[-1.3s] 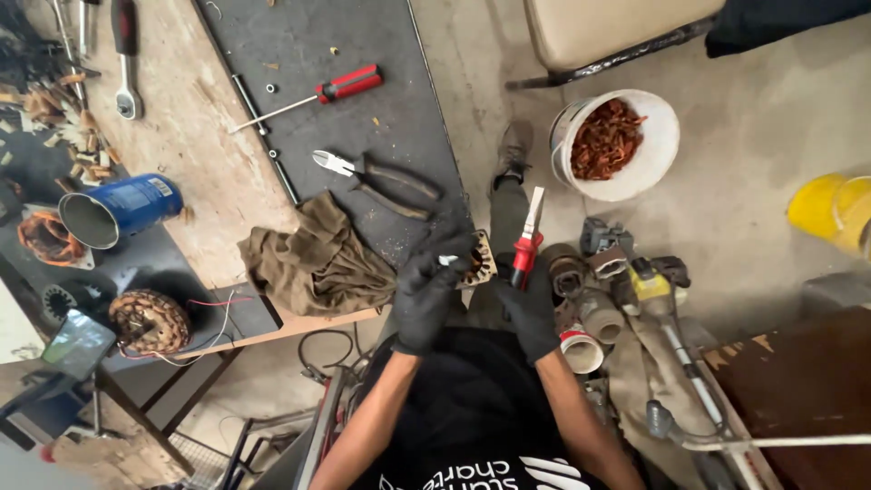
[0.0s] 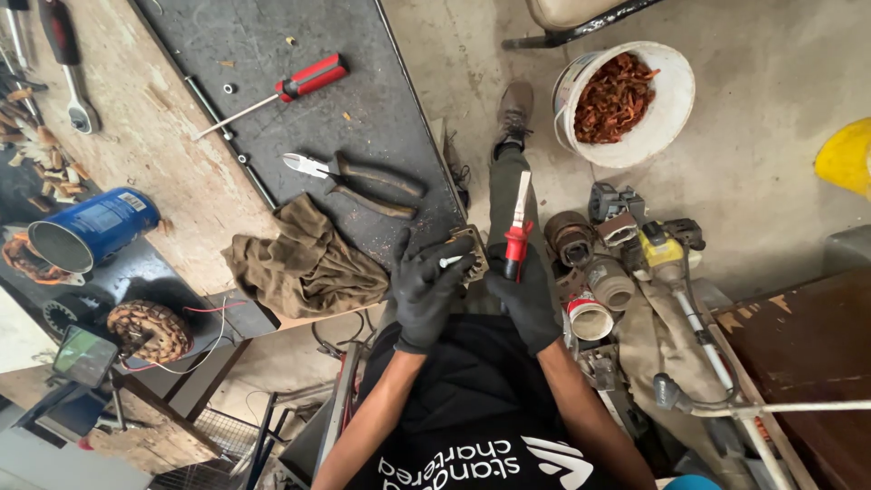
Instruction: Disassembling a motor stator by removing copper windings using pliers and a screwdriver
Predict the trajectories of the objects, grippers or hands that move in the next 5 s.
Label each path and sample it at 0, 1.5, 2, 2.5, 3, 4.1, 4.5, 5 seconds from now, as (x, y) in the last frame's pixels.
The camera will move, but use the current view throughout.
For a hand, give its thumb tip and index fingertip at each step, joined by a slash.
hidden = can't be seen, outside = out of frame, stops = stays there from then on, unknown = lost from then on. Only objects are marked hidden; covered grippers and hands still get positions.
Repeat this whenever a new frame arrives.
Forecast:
square motor stator with copper windings: (465, 256) (480, 244) (481, 260) (463, 284) (463, 288) (480, 266) (469, 267) (475, 257)
red-handled pliers: (517, 234) (520, 297) (521, 305) (520, 233) (513, 230) (515, 301) (498, 297) (512, 291)
long silver bolt: (450, 261) hidden hidden (439, 288) (451, 292) hidden hidden hidden
left hand: (460, 267)/(471, 258) (496, 261)/(488, 251) (490, 260)/(482, 254) (471, 274)/(466, 255) (465, 280)/(476, 265) (495, 258)/(469, 250) (488, 271)/(482, 259) (474, 253)/(454, 240)
right hand: (487, 277)/(495, 250) (509, 347)/(539, 308) (498, 363)/(538, 324) (489, 273)/(500, 255) (489, 273)/(498, 252) (502, 349)/(537, 307) (486, 350)/(517, 309) (494, 348)/(527, 313)

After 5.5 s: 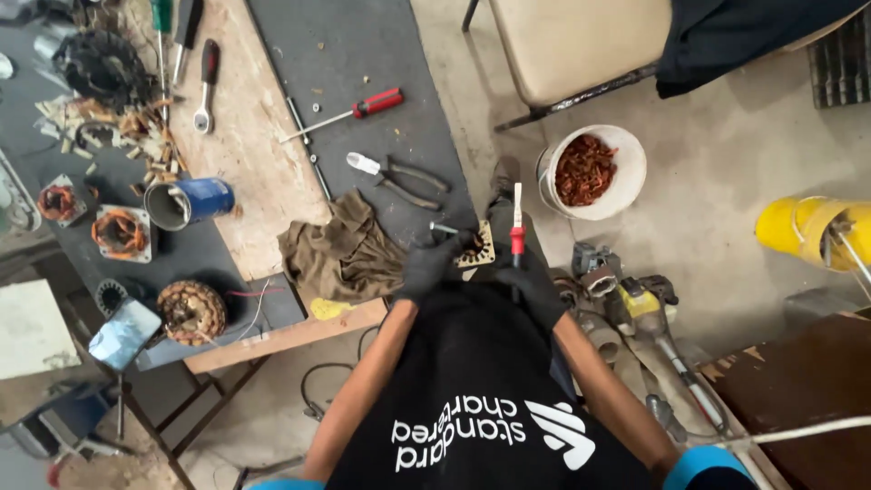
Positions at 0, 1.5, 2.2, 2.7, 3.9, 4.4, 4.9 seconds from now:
square motor stator with copper windings: (474, 245) (435, 238) (358, 255) (373, 246) (406, 303) (306, 307) (305, 319)
red-handled pliers: (517, 234) (512, 221) (431, 245) (429, 243) (411, 245) stops
long silver bolt: (444, 229) (389, 227) stops
left hand: (469, 236)/(458, 232) (453, 268)/(443, 211) (357, 274)/(358, 250) (410, 279)/(357, 208) (440, 340)/(406, 270) (237, 321)/(283, 267) (197, 337)/(235, 288)
right hand: (499, 273)/(504, 255) (496, 260)/(506, 246) (447, 266)/(430, 227) (431, 238)/(427, 216) (431, 249)/(423, 236) (397, 278)/(375, 224) (446, 260)/(442, 234)

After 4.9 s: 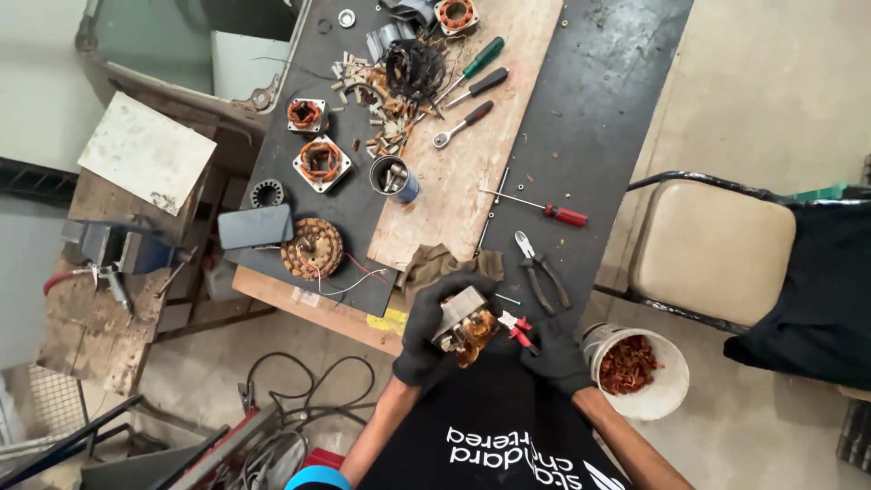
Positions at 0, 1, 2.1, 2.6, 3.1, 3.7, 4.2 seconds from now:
square motor stator with copper windings: (464, 324) (440, 343) (489, 334) (510, 360) (511, 390) (513, 375) (552, 358)
red-handled pliers: (516, 327) (516, 327) (647, 329) (590, 342) (592, 362) (588, 362) (593, 402)
left hand: (396, 278)/(423, 262) (463, 302)/(450, 269) (468, 286)/(512, 305) (487, 317)/(517, 302) (508, 331)/(547, 346) (532, 326)/(554, 348) (585, 318)/(561, 326)
right hand: (520, 354)/(531, 332) (536, 286)/(525, 267) (654, 370)/(639, 317) (658, 340)/(599, 328) (607, 373)/(593, 344) (616, 367)/(615, 357) (602, 437)/(595, 388)

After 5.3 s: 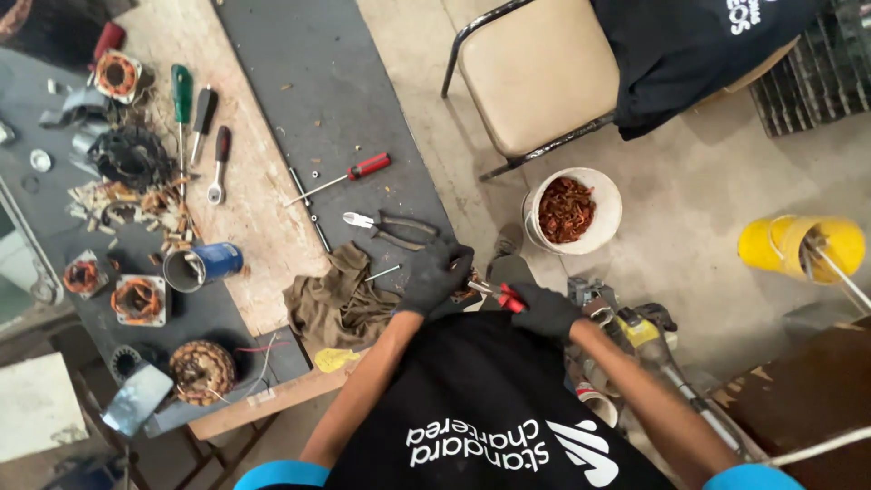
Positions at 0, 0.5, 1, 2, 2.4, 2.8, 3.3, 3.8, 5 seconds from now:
square motor stator with copper windings: (461, 284) (459, 284) (461, 280) (458, 276) (455, 281) (457, 293) (455, 291) (451, 300) (362, 316)
red-handled pliers: (504, 294) (502, 283) (499, 282) (496, 284) (490, 296) (488, 300) (493, 310) (496, 321) (451, 330)
left hand: (469, 256)/(468, 254) (504, 242)/(482, 253) (496, 243)/(477, 249) (497, 235)/(477, 247) (492, 246)/(484, 251) (490, 262)/(473, 257) (496, 224)/(492, 232) (449, 289)/(445, 259) (330, 280)/(365, 264)
right hand: (507, 320)/(509, 285) (501, 300)/(505, 277) (497, 291)/(507, 280) (494, 290)/(504, 282) (495, 310)/(500, 287) (486, 308)/(495, 285) (494, 314)/(501, 296) (490, 333)/(485, 298) (451, 367)/(461, 363)

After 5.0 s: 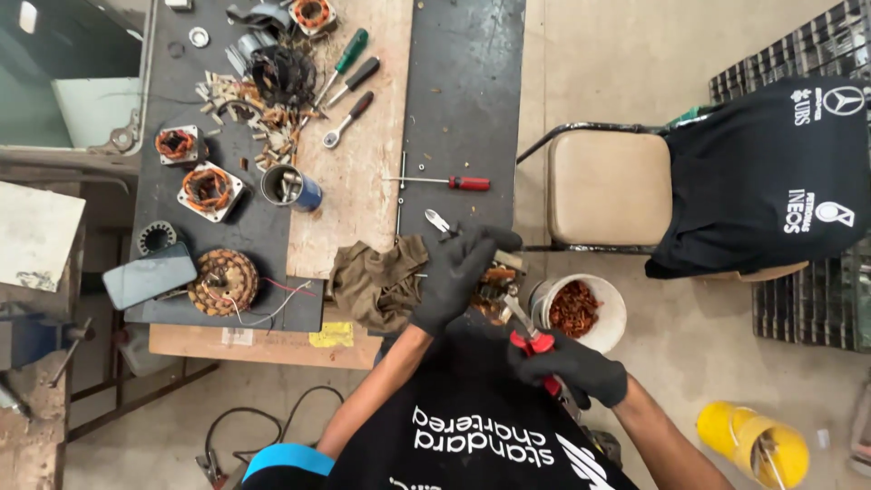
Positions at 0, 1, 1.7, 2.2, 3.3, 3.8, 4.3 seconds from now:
square motor stator with copper windings: (495, 282) (487, 251) (501, 261) (518, 276) (528, 297) (522, 300) (507, 289)
red-handled pliers: (531, 338) (525, 286) (545, 288) (556, 288) (578, 334) (583, 327) (577, 344)
pale insulation strip: hidden hidden (540, 246) (568, 277) (596, 312) (580, 298) (566, 284)
left hand: (493, 238)/(515, 243) (460, 225)/(465, 228) (484, 239)/(491, 250) (506, 244)/(502, 258) (536, 346)/(536, 268) (538, 353)/(523, 264) (525, 324)/(503, 257)
right hand: (518, 369)/(527, 370) (520, 289)/(527, 295) (536, 311)/(536, 305) (556, 309)/(551, 263) (555, 354)/(565, 333) (564, 352)/(559, 342) (569, 373)/(563, 348)

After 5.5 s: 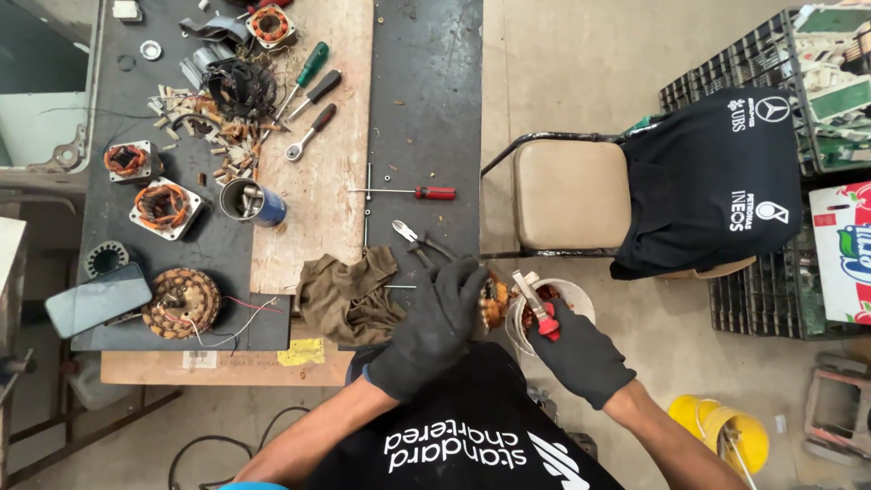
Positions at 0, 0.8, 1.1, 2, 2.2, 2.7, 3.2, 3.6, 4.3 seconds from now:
square motor stator with copper windings: (486, 301) (472, 317) (475, 306) (524, 348) (517, 383) (431, 446) (293, 424) (275, 386) (321, 435)
red-handled pliers: (542, 314) (554, 314) (609, 331) (620, 369) (615, 360) (488, 347) (457, 341) (450, 336) (456, 321)
pale insulation strip: (528, 280) (532, 289) (600, 301) hidden hidden hidden hidden hidden hidden
left hand: (488, 318)/(483, 272) (491, 354)/(472, 279) (481, 332)/(448, 257) (555, 372)/(500, 322) (552, 396)/(492, 362) (469, 436)/(393, 436) (335, 416)/(259, 411) (302, 387)/(238, 370) (353, 430)/(279, 430)
right hand: (528, 330)/(542, 317) (534, 336)/(534, 318) (581, 342)/(585, 334) (617, 387)/(613, 375) (615, 367)/(610, 361) (508, 371)/(489, 362) (477, 371)/(455, 365) (467, 366)/(449, 363) (484, 335)/(470, 340)

